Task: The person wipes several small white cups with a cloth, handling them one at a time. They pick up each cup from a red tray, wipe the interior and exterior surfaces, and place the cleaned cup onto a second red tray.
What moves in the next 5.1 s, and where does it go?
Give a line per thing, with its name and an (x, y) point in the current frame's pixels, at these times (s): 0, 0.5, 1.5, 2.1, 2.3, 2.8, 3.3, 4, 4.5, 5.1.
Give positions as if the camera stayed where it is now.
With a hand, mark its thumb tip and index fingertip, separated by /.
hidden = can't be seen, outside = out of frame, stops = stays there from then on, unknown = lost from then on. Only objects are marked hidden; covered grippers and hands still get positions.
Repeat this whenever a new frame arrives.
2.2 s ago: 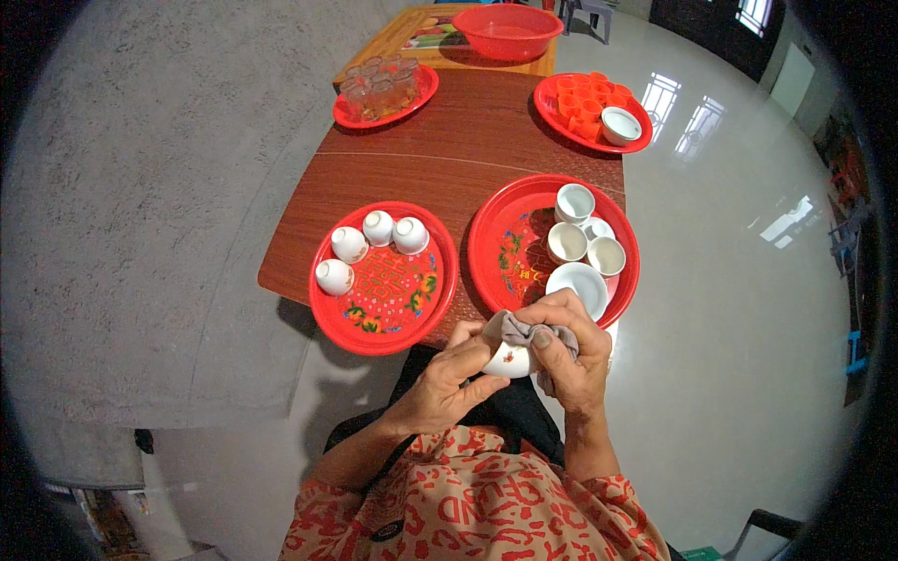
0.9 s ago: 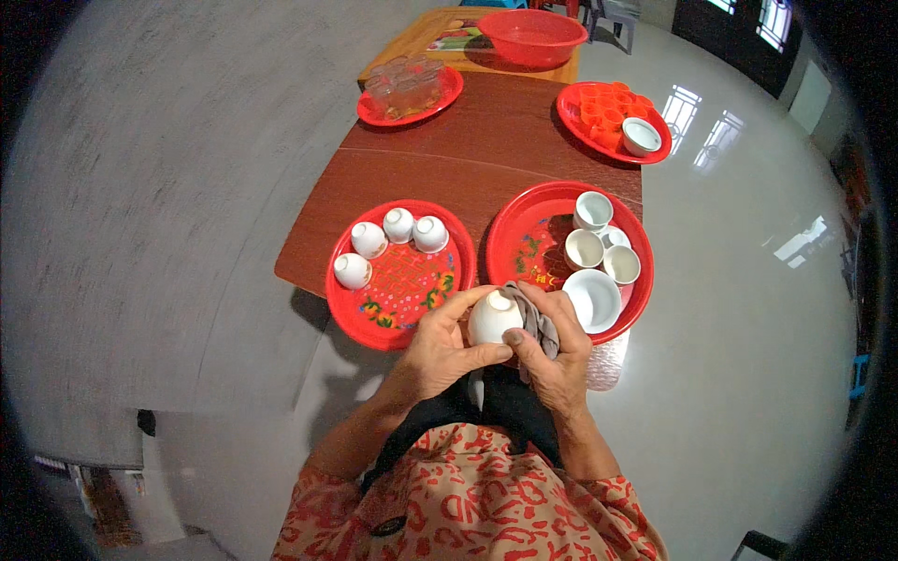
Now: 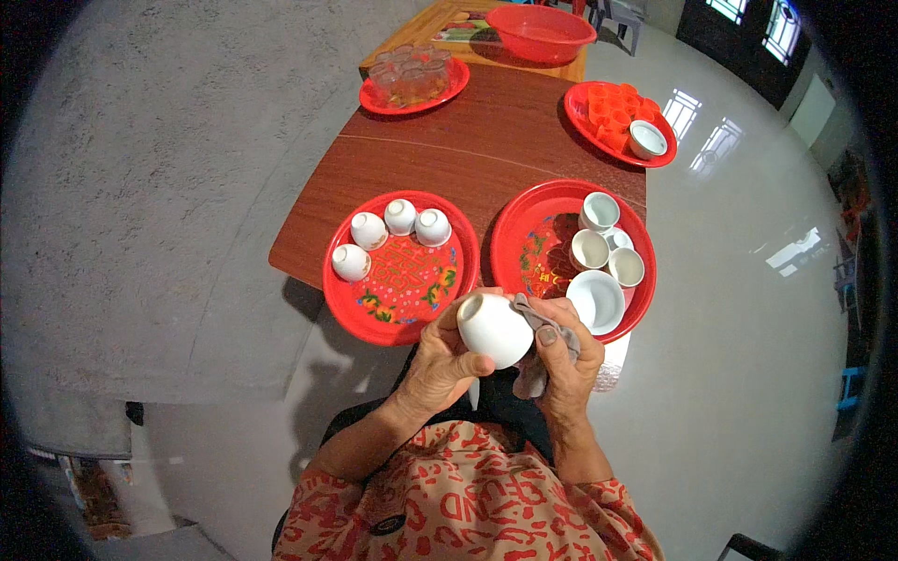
small white cup with floral print: (494, 330) (503, 353) (413, 321) (374, 294) (372, 295) (369, 298) (364, 293) stops
grey cloth: (542, 334) (550, 343) (451, 380) (398, 343) (398, 339) (401, 334) (498, 397) (610, 372) (590, 366) (581, 321)
small white cup with floral print: (589, 250) (589, 250) (589, 250) (589, 250) (589, 250) (589, 250) (589, 250) (589, 250) (570, 246) (532, 241)
white bowl: (595, 302) (595, 302) (595, 302) (595, 302) (595, 302) (595, 302) (595, 302) (595, 302) (593, 301) (580, 264)
left hand: (495, 366)/(496, 290) (506, 394)/(509, 308) (425, 342)/(395, 294) (385, 309)/(351, 284) (385, 311)/(349, 290) (379, 317)/(347, 293) (398, 313)/(384, 285) (570, 280)/(571, 233) (565, 273)/(565, 227) (515, 265)/(529, 218)
right hand: (533, 333)/(534, 305) (542, 347)/(540, 317) (432, 384)/(436, 308) (370, 338)/(383, 286) (367, 329)/(386, 289) (380, 342)/(386, 300) (484, 407)/(486, 395) (598, 373)/(599, 357) (579, 372)/(584, 336) (571, 319)/(583, 292)

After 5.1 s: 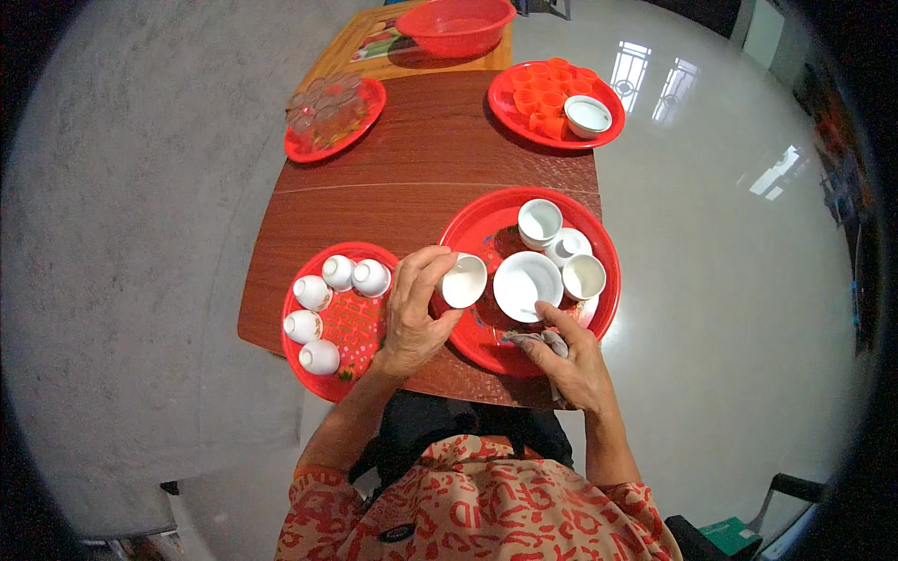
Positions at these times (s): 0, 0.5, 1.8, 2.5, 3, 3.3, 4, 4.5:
grey cloth: (543, 342) (570, 390) (538, 389) (498, 421) (503, 384) (490, 396) (500, 420) (499, 425)
small white cup with floral print: (462, 280) (461, 313) (485, 378) (477, 394) (482, 395) (482, 395) (486, 396) (478, 388)
left hand: (458, 301)/(454, 255) (455, 328)/(480, 294) (478, 375)/(488, 331) (446, 348)/(477, 357) (452, 342)/(484, 360) (455, 347)/(485, 362) (454, 360)/(484, 359) (443, 362)/(471, 355)
right hand: (529, 345)/(542, 308) (554, 390)/(555, 371) (517, 398)/(523, 374) (497, 431)/(482, 398) (511, 403)/(490, 383) (505, 412)/(485, 388) (500, 429)/(484, 404) (491, 429)/(478, 400)

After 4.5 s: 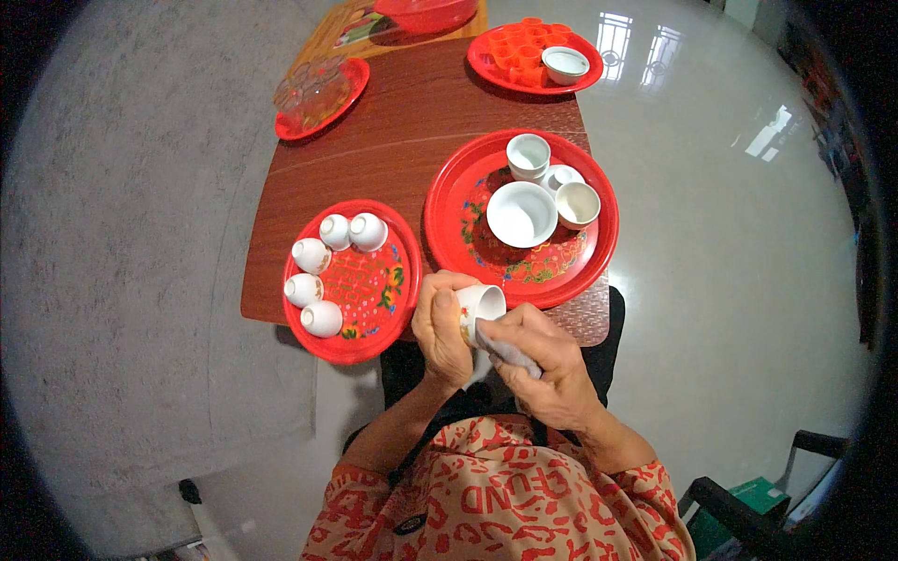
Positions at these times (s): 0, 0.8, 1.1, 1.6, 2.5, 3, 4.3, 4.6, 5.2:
grey cloth: (507, 352) (509, 306) (494, 328) (498, 326) (528, 312) (513, 318) (518, 300) (522, 343) (525, 300)
small white cup with floral print: (480, 311) (489, 332) (485, 329) (475, 315) (494, 294) (496, 311) (495, 311) (497, 312) (510, 323)
left hand: (442, 291)/(471, 286) (467, 281)/(500, 297) (460, 280)/(497, 301) (439, 279)/(475, 289) (449, 252)/(503, 261) (464, 261)/(512, 276) (464, 261)/(510, 281) (463, 261)/(507, 284) (497, 265)/(530, 303)
right hand: (500, 360)/(481, 324) (522, 334)/(497, 314) (524, 346)/(503, 322) (494, 338)/(482, 307) (525, 330)/(524, 299) (519, 329)/(514, 293) (530, 322)/(512, 302) (520, 357)/(502, 330) (545, 326)/(523, 305)

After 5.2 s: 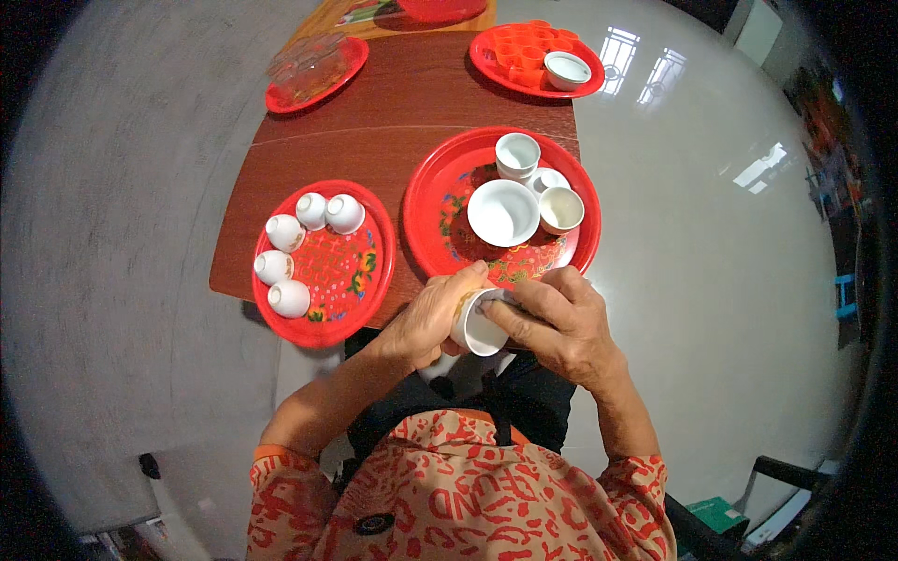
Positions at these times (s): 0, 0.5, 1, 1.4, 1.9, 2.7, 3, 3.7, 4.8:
grey cloth: (500, 300) (543, 311) (506, 343) (528, 336) (567, 287) (535, 283) (505, 303) (508, 282) (511, 275)
small white cup with floral print: (481, 321) (488, 305) (487, 301) (505, 296) (477, 267) (490, 283) (496, 275) (477, 256) (484, 302)
left hand: (474, 262)/(504, 303) (468, 246)/(506, 279) (456, 245)/(500, 273) (468, 312)/(485, 254) (483, 311)/(473, 285) (491, 323)/(499, 286) (491, 319)/(493, 272) (477, 290)/(485, 256) (493, 328)/(499, 276)
right hand: (517, 329)/(497, 306) (526, 328)/(520, 300) (492, 344)/(491, 317) (522, 332)/(514, 315) (552, 297)/(566, 262) (513, 285)/(520, 246) (492, 320)/(494, 288) (500, 296)/(508, 260) (504, 280)/(496, 251)

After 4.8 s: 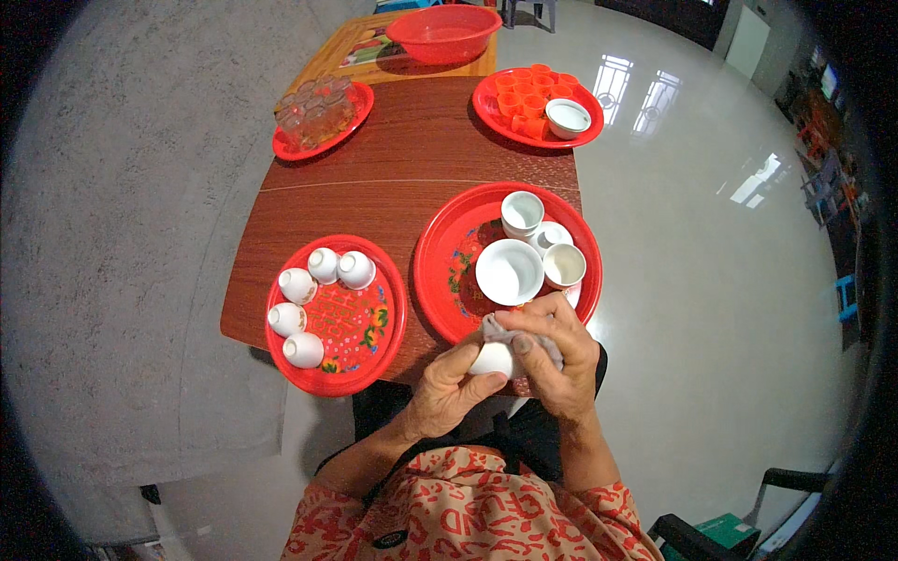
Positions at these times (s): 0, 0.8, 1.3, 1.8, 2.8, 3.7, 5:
grey cloth: (519, 337) (516, 348) (512, 338) (531, 334) (530, 336) (546, 336) (535, 353)
small white cup with floral print: (494, 359) (504, 337) (495, 337) (508, 357) (503, 353) (506, 365) (482, 317)
left hand: (502, 382)/(507, 334) (507, 374)/(519, 332) (500, 372)/(509, 335) (504, 391)/(519, 352) (505, 380)/(513, 332) (497, 392)/(509, 345) (468, 331)/(484, 305)
right hand: (513, 341)/(505, 315) (519, 354)/(519, 323) (509, 358)/(515, 320) (532, 342)/(527, 311) (525, 344)/(523, 314) (540, 345)/(524, 312) (518, 358)/(523, 334)

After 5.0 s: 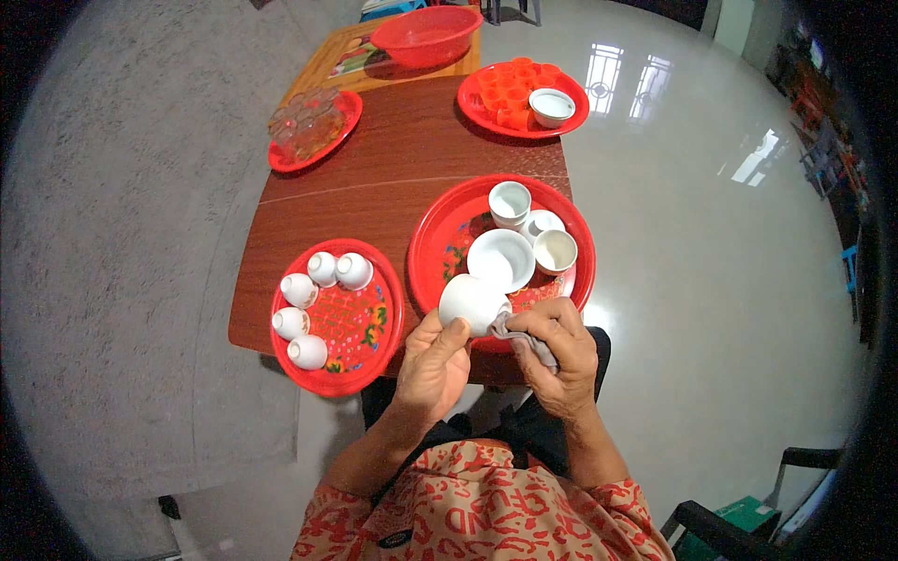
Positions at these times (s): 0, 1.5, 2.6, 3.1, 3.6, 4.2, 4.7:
grey cloth: (528, 338) (532, 314) (517, 330) (530, 308) (495, 326) (537, 314) (545, 330)
small white cup with floral print: (473, 306) (500, 341) (486, 298) (490, 304) (486, 290) (494, 306) (498, 308)
left hand: (460, 320)/(475, 295) (487, 379)/(504, 325) (457, 309)/(492, 283) (473, 310)/(502, 297) (455, 300)/(500, 288) (467, 306)/(507, 289) (477, 319)/(505, 299)
right hand: (512, 345)/(514, 319) (531, 330)/(516, 296) (497, 349)/(536, 282) (507, 335)/(534, 291) (489, 348)/(498, 316) (518, 327)/(536, 298) (527, 327)/(544, 316)

